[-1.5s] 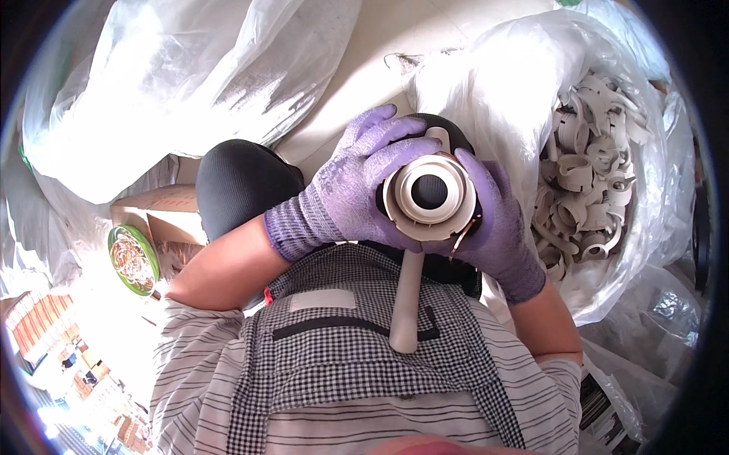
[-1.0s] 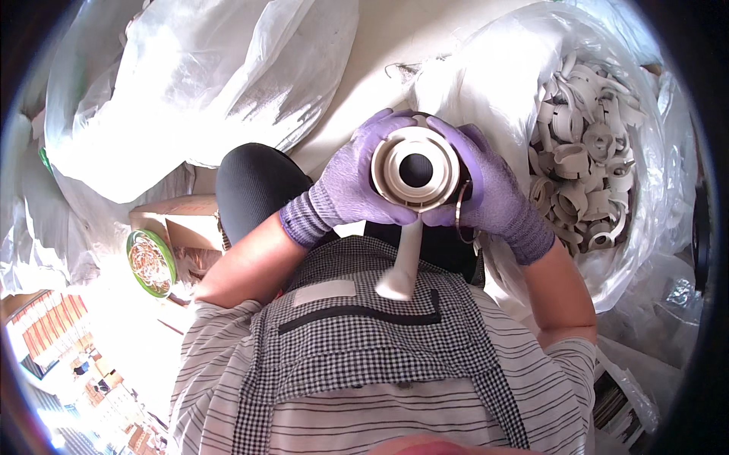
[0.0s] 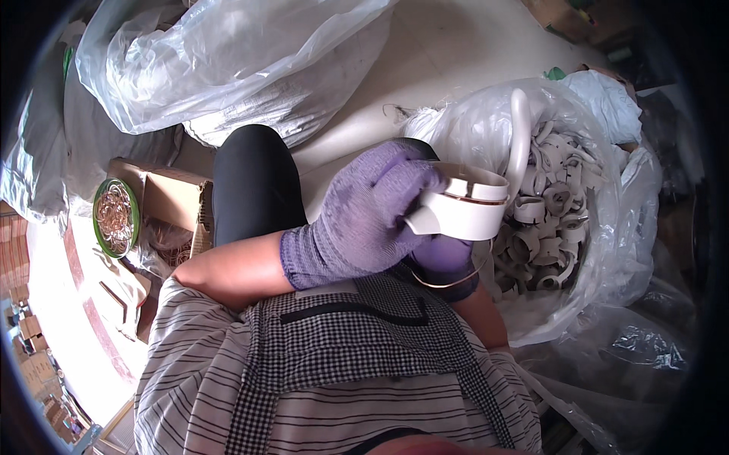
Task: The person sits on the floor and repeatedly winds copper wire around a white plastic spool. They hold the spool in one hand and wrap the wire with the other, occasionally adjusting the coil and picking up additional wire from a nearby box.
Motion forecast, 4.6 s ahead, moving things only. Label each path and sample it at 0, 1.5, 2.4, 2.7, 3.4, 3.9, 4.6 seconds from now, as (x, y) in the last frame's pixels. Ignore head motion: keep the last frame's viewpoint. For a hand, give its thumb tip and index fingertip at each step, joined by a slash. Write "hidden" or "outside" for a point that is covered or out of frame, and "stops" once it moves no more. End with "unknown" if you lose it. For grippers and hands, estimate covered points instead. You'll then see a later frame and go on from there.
white plastic collar with handle: hidden (553, 203) (411, 199) (414, 197) (415, 196) (415, 195) (414, 190)
copper ring: (447, 273) (583, 209) (450, 196) (444, 205) (438, 200) (440, 198) (441, 191)
left hand: (434, 229)/(435, 178) (429, 218)/(462, 132) (418, 209)/(420, 172) (414, 206)/(421, 195) (402, 193)/(413, 194) (401, 194)/(414, 192) (392, 176)/(417, 195)
right hand: (448, 200)/(415, 175) (572, 213)/(587, 174) (476, 187)/(464, 165) (478, 182)/(462, 166) (460, 194)/(458, 168) (474, 190)/(457, 170) (478, 184)/(457, 169)

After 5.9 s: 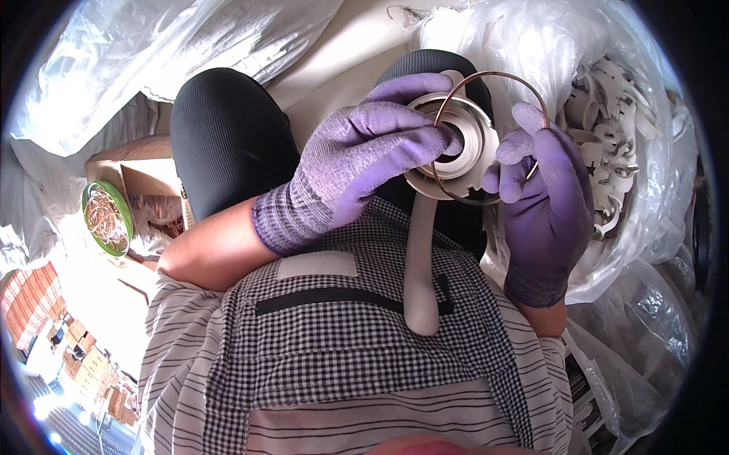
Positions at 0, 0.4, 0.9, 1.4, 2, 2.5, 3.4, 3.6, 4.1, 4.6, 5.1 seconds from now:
copper ring: (490, 138) (438, 184) (458, 156) (452, 150) (455, 137) (456, 143) (445, 144) (448, 143) (449, 140) (444, 141) (439, 142)
left hand: (423, 150)/(444, 147) (414, 143)/(427, 146) (442, 130)/(456, 85) (432, 121)/(452, 99) (431, 103)/(435, 80) (440, 97)/(450, 89) (401, 209)/(449, 92) (408, 193)/(454, 89) (411, 185)/(457, 91) (405, 187)/(461, 98) (400, 183)/(447, 103)
right hand: (550, 148)/(515, 110) (516, 157)/(511, 112) (489, 148)/(507, 134) (488, 147)/(504, 112) (492, 120)/(492, 91) (498, 141)/(491, 116) (439, 216)/(489, 119) (437, 210)/(474, 115) (433, 196)/(478, 98) (433, 193)/(469, 97) (483, 139)/(474, 100)

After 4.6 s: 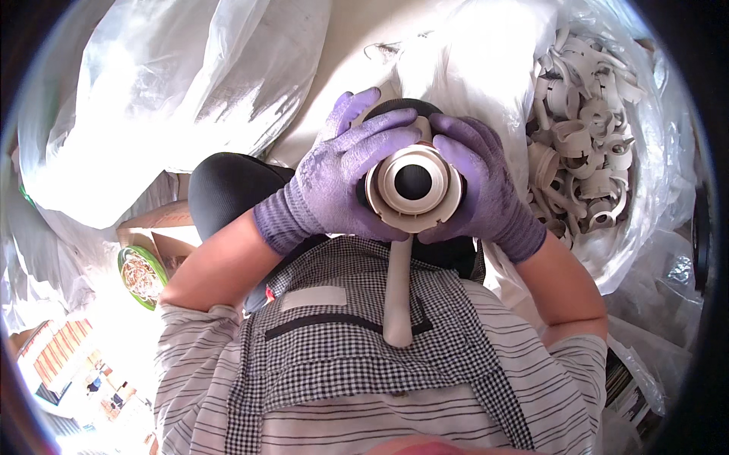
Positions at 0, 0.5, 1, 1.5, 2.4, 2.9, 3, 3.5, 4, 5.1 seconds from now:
white plastic collar with handle: (413, 188) (416, 187) (412, 184) (414, 186) (435, 244) (320, 282) (303, 350) (330, 288) (298, 153) hidden
copper ring: (419, 180) (416, 181) (413, 176) (414, 179) (439, 239) (288, 260) (280, 339) (325, 273) hidden hidden
left hand: (394, 228)/(422, 139) (394, 222)/(418, 142) (392, 219)/(416, 138) (401, 224)/(422, 139) (418, 298)/(433, 223) (268, 322)/(382, 164) (244, 304)/(376, 174) (248, 235)/(392, 200) (230, 130)/(298, 113) (249, 276)/(248, 275)
right hand: (420, 227)/(431, 134) (449, 171)/(436, 136) (450, 147)/(431, 118) (440, 190)/(431, 130) (453, 267)/(484, 268) (367, 395)/(513, 302) (360, 385)/(454, 423) (395, 294)/(415, 301) (343, 156)/(336, 90) (355, 198)/(335, 169)

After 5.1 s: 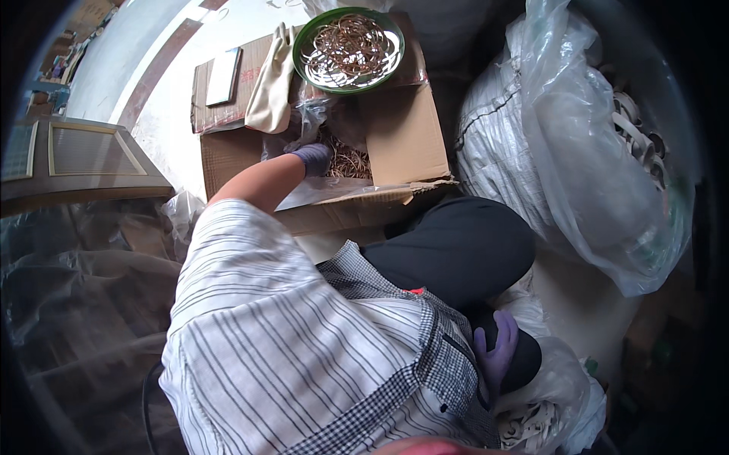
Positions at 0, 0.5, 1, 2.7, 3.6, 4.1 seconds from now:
bunch of copper rings: hidden hidden hidden (510, 416) (479, 452) (478, 429)
left hand: (314, 169)/(313, 166) (325, 173)/(326, 169) (330, 163)/(330, 155) (483, 446)/(517, 418) (461, 402)/(486, 398) (468, 371)/(481, 365)
right hand: (479, 332)/(497, 315) (471, 320)/(485, 307) (466, 320)/(479, 305) (530, 402)/(545, 400) (505, 444)/(519, 438) (495, 429)/(512, 418)

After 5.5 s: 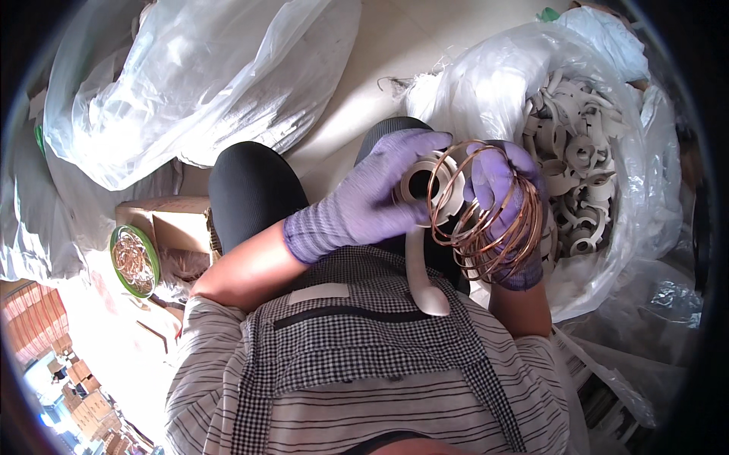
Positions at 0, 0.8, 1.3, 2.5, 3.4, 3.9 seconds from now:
bunch of copper rings: (496, 222) (558, 259) (499, 259) (526, 257) (471, 239) (468, 234)
copper ring: (469, 191) (437, 183) (439, 180) (443, 207) (433, 182) (429, 182)
left hand: (426, 212)/(443, 140) (384, 161)/(402, 156) (378, 155)/(398, 149) (416, 201)/(423, 163) (399, 160)/(408, 142) (405, 176)/(409, 147)
right hand: (494, 160)/(473, 148) (592, 202)/(585, 228) (489, 216)/(490, 189) (496, 206)/(489, 207) (464, 187)/(472, 150) (449, 191)/(459, 148)

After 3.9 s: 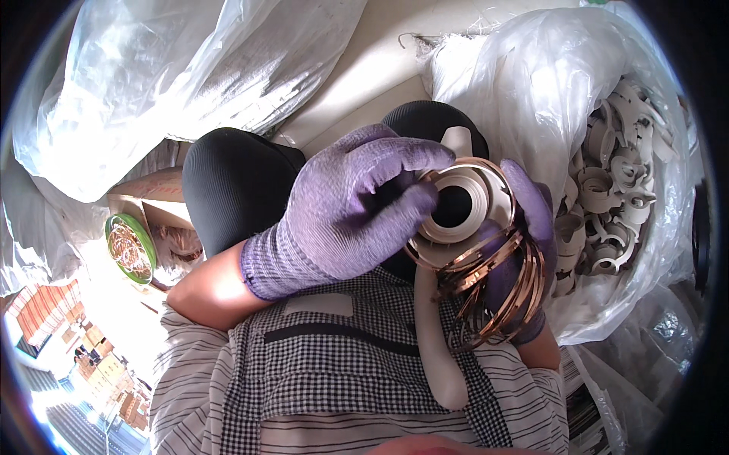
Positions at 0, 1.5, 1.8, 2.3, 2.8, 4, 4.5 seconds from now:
bunch of copper rings: (496, 284) (497, 263) (492, 255) (493, 256) (488, 260) (470, 341) (464, 357)
white plastic collar with handle: (454, 212) (453, 211) (449, 208) (448, 208) (435, 208) (433, 317) (350, 348)
copper ring: (460, 212) (451, 207) (445, 199) (440, 198) (428, 197) (410, 255) (321, 254)
left hand: (428, 204)/(438, 160) (413, 260)/(445, 162) (410, 244)/(438, 150) (419, 250)/(461, 147) (403, 246)/(438, 141) (333, 335)/(425, 146) (132, 243)/(362, 157)
right hand: (482, 219)/(506, 164) (470, 242)/(482, 167) (469, 228)/(478, 151) (466, 235)/(476, 151) (450, 238)/(462, 148) (450, 296)/(481, 261) (463, 311)/(494, 297)

